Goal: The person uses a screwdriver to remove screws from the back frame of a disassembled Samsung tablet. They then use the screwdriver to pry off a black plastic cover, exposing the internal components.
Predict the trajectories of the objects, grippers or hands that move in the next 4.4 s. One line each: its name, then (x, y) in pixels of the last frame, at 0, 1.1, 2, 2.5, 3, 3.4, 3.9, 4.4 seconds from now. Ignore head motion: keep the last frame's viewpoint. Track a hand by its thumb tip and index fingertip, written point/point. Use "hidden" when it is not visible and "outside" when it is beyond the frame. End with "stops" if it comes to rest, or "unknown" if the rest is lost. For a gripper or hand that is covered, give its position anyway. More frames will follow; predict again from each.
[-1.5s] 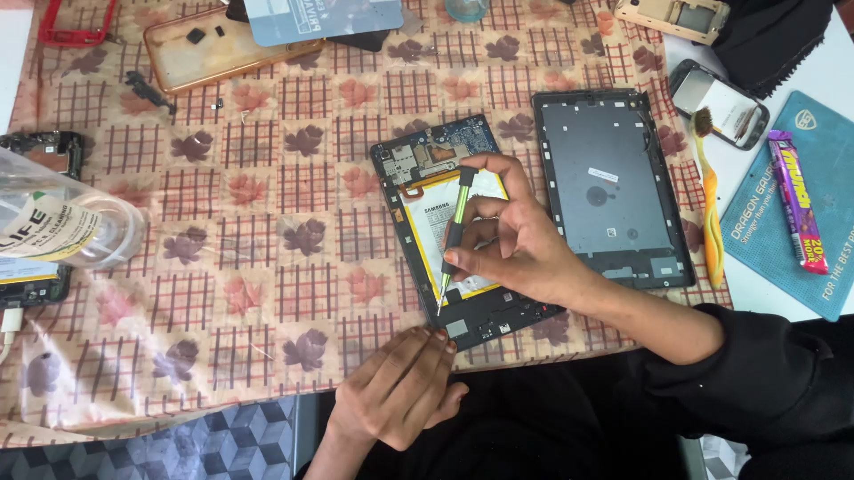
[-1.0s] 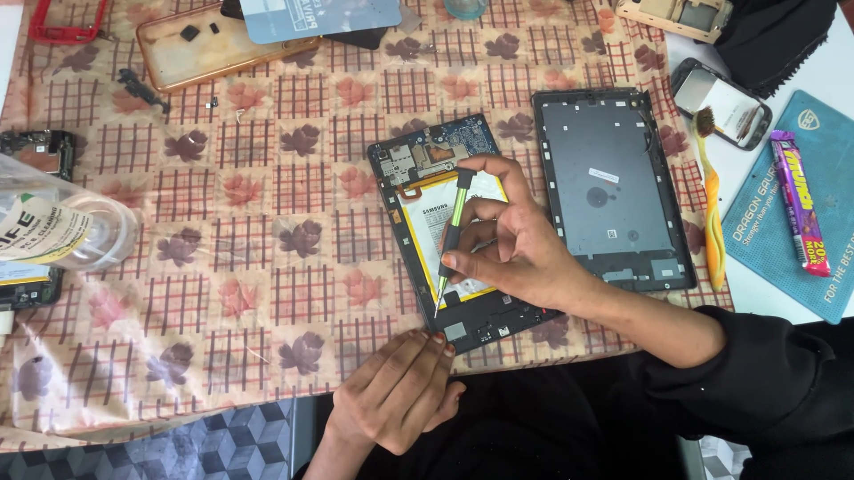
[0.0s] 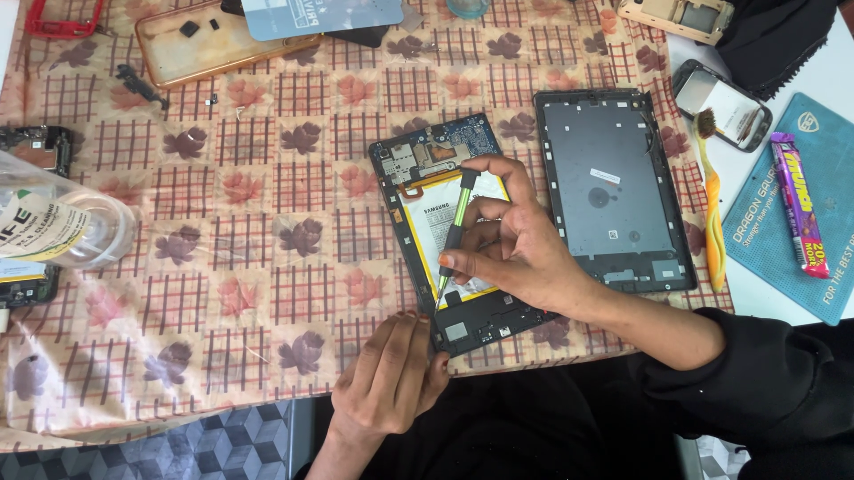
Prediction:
black and green precision screwdriver: (455, 235) (450, 251) (450, 251) (456, 248) (456, 248) (468, 243) (465, 267) (466, 276)
left hand: (437, 340)/(419, 316) (436, 343)/(431, 325) (431, 339)/(425, 329) (429, 339)/(423, 331) (431, 338)/(423, 331) (430, 343)/(412, 314) (451, 362)/(436, 342) (454, 363)/(438, 344)
right hand: (449, 257)/(465, 169) (452, 276)/(455, 180) (452, 278)/(458, 181) (456, 274)/(465, 176) (456, 276)/(466, 176) (466, 271)/(491, 177) (462, 298)/(488, 222) (459, 304)/(481, 240)

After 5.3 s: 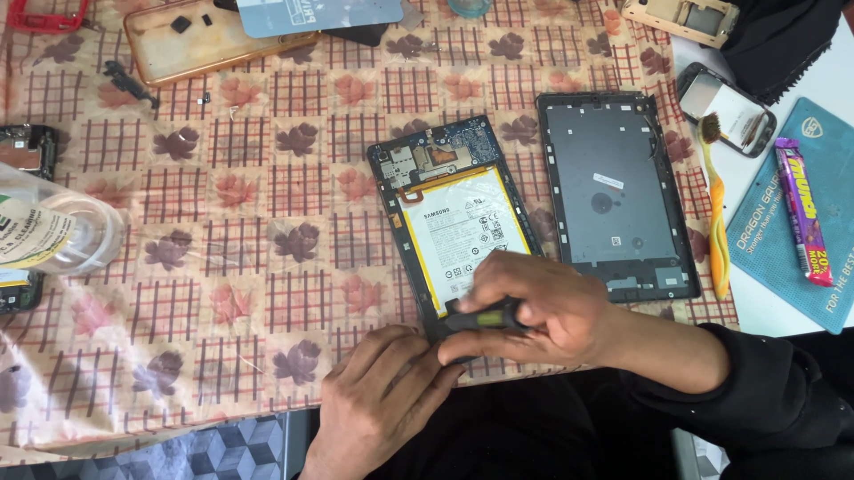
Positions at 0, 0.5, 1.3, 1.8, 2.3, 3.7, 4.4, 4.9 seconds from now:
black and green precision screwdriver: (478, 319) (458, 326) (472, 319) (455, 388) (437, 397) (662, 217) (620, 281) (617, 277)
left hand: (452, 368)/(436, 354) (450, 370)/(440, 345) (450, 369)/(438, 351) (436, 373)/(425, 352) (426, 352)/(418, 344) (537, 264)/(525, 256) (542, 268)/(533, 255) (546, 268)/(535, 254)
right hand: (461, 356)/(495, 297) (471, 336)/(478, 330) (444, 350)/(476, 300) (450, 397)/(459, 428) (467, 439)/(445, 358) (639, 217)/(745, 172) (598, 273)/(675, 260) (591, 278)/(667, 254)

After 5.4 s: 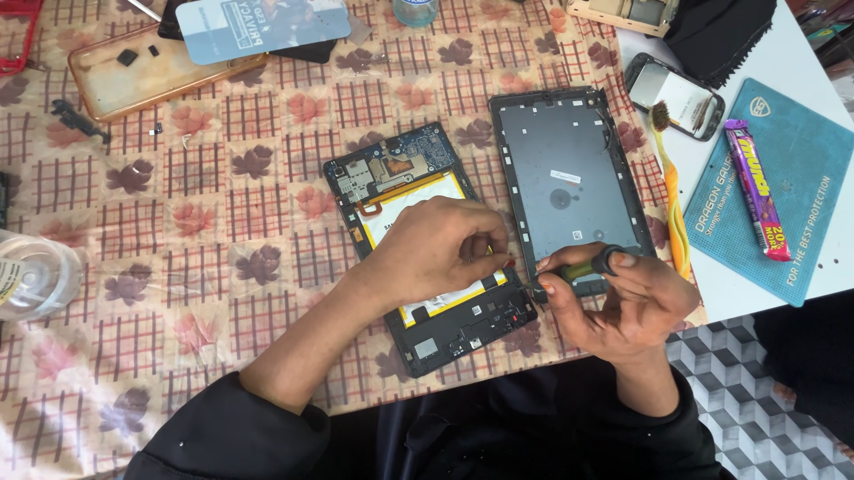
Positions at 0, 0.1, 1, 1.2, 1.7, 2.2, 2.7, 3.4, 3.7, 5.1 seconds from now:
black and green precision screwdriver: (571, 272) (571, 271) (562, 278) (564, 284) (572, 269) (577, 268) (574, 265) (590, 256) (623, 250) (561, 287)
left hand: (506, 265)/(496, 253) (507, 266)/(498, 254) (503, 274)/(500, 263) (503, 279)/(503, 266) (500, 286)/(504, 279) (501, 290)/(509, 281) (490, 281)/(510, 279) (509, 296)/(509, 283) (529, 273)/(533, 260) (508, 269)/(523, 249)
right hand: (545, 273)/(623, 249) (545, 273)/(622, 253) (555, 296)/(612, 261) (544, 311)/(620, 267) (575, 283)/(632, 253) (567, 285)/(640, 244) (571, 286)/(636, 243) (589, 271)/(659, 238) (623, 261)/(717, 237) (543, 311)/(609, 266)

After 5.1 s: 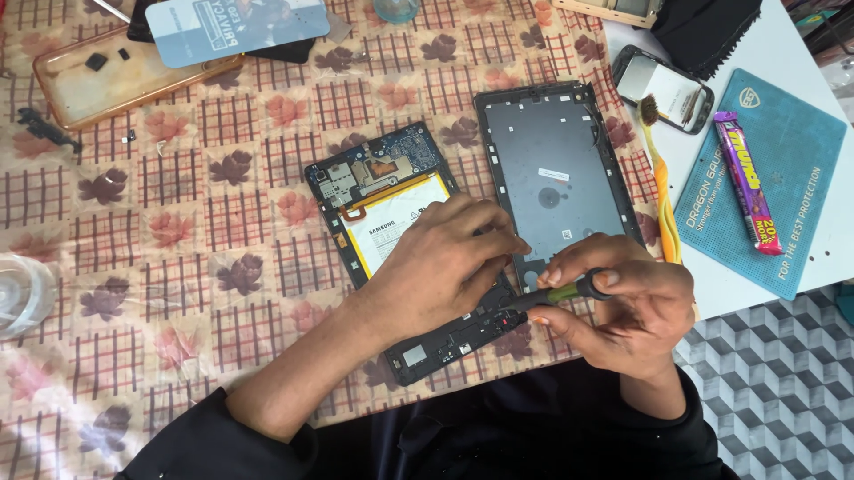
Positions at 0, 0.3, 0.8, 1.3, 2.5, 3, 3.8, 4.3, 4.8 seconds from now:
left hand: (503, 273)/(518, 254) (502, 276)/(516, 256) (502, 275)/(516, 256) (503, 277)/(516, 256) (496, 285)/(518, 265) (498, 299)/(513, 273) (486, 304)/(502, 294) (487, 306)/(498, 297) (485, 310)/(495, 302)
right hand: (540, 318)/(606, 272) (540, 316)/(613, 270) (540, 315)/(616, 270) (543, 314)/(623, 271) (566, 304)/(620, 271) (551, 317)/(617, 275) (566, 301)/(625, 266) (558, 305)/(626, 267) (573, 298)/(632, 264)

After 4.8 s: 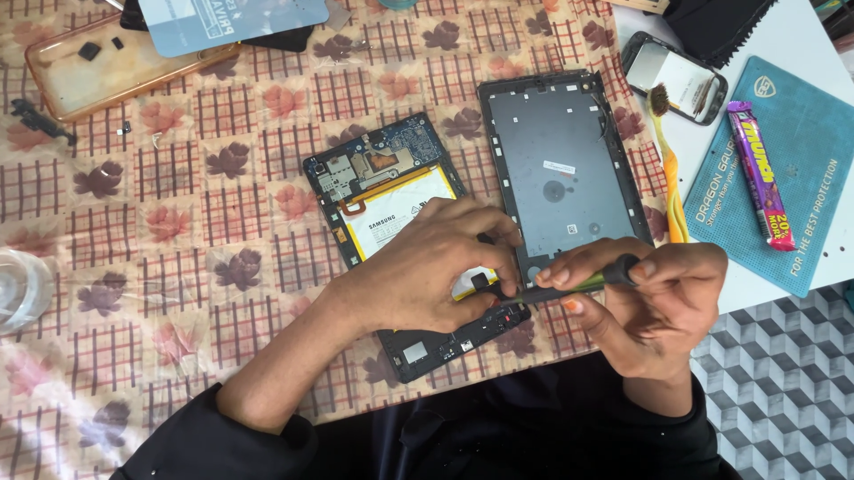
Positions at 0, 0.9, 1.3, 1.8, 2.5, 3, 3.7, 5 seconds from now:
black and green precision screwdriver: (576, 284) (607, 277) (613, 268) (613, 270) (595, 280) (586, 281) (573, 281) (592, 299)
left hand: (488, 309)/(498, 301) (503, 306)/(504, 281) (508, 300)/(508, 277) (483, 322)/(476, 312) (494, 294)/(503, 275) (498, 303)/(507, 286) (491, 307)/(500, 291) (498, 313)/(500, 298)
right hand: (579, 299)/(641, 266) (612, 283)/(698, 253) (620, 272)/(712, 247) (619, 275)/(715, 251) (595, 284)/(684, 259) (577, 290)/(660, 257) (564, 293)/(646, 258) (593, 308)/(656, 289)

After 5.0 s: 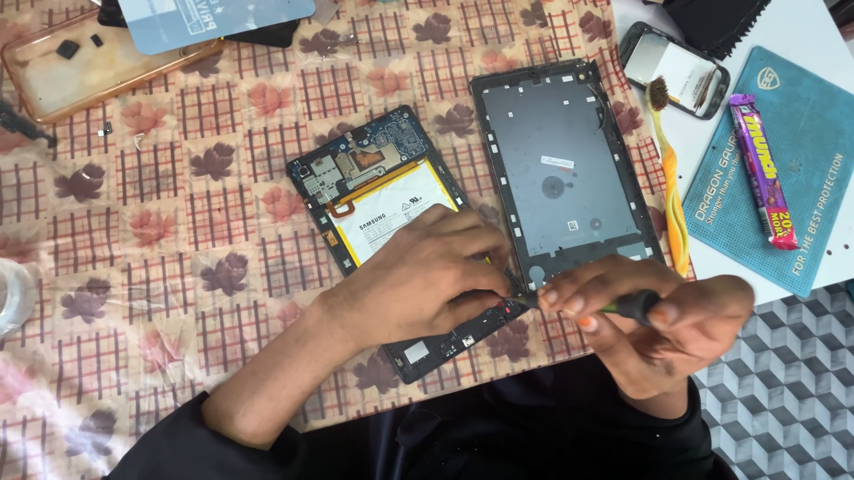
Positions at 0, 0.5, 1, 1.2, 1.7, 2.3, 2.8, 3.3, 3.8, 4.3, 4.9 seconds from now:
black and green precision screwdriver: (591, 304) (606, 298) (641, 302) (642, 326) (566, 313) (526, 329) (512, 339) (524, 324) (527, 334) (529, 323) (542, 325)
left hand: (495, 316)/(497, 301) (500, 323)/(498, 303) (514, 280)/(512, 264) (520, 268)/(517, 252) (515, 246)/(531, 220) (455, 330)/(495, 225) (458, 332)/(497, 227) (452, 334)/(493, 227) (456, 335)/(503, 234) (441, 332)/(477, 307) (445, 340)/(481, 315)
right hand: (592, 313)/(657, 295) (613, 302)/(696, 282) (651, 324)/(763, 307) (644, 330)/(749, 306) (564, 329)/(622, 285) (528, 338)/(600, 305) (496, 368)/(561, 330) (513, 345)/(593, 298) (532, 353)/(602, 323) (542, 332)/(598, 306) (553, 332)/(613, 308)

